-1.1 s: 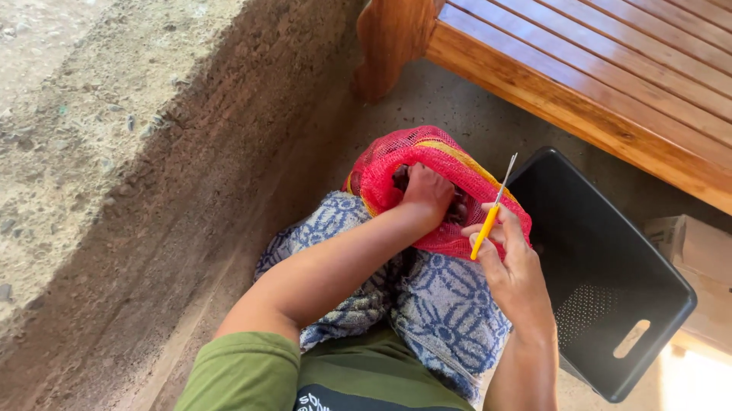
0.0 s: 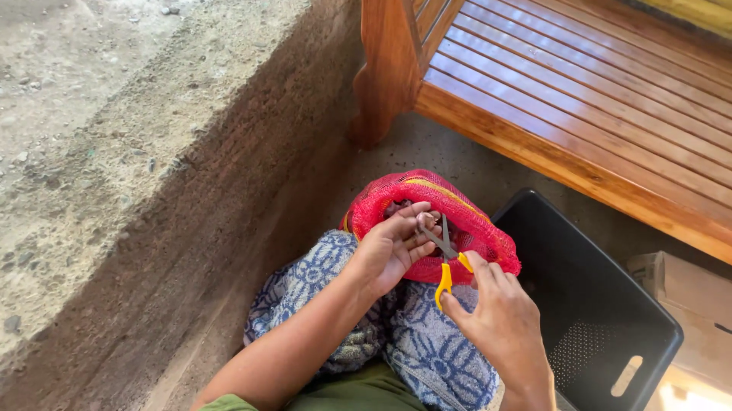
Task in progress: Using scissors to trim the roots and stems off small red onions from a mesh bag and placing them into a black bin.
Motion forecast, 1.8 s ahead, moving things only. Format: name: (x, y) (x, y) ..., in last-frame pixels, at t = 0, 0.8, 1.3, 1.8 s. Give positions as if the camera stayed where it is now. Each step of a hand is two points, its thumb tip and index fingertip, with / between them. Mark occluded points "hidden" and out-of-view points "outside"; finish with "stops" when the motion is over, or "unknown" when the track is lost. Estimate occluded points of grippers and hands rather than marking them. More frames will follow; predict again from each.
small red onion: (426, 220) (424, 228) (430, 231) (431, 234)
left hand: (411, 218)/(426, 206) (433, 240)/(435, 218) (432, 242)/(439, 219) (433, 236)/(444, 221)
right hand: (444, 298)/(471, 254) (457, 293)/(474, 252) (451, 291)/(470, 253) (458, 288)/(470, 255)

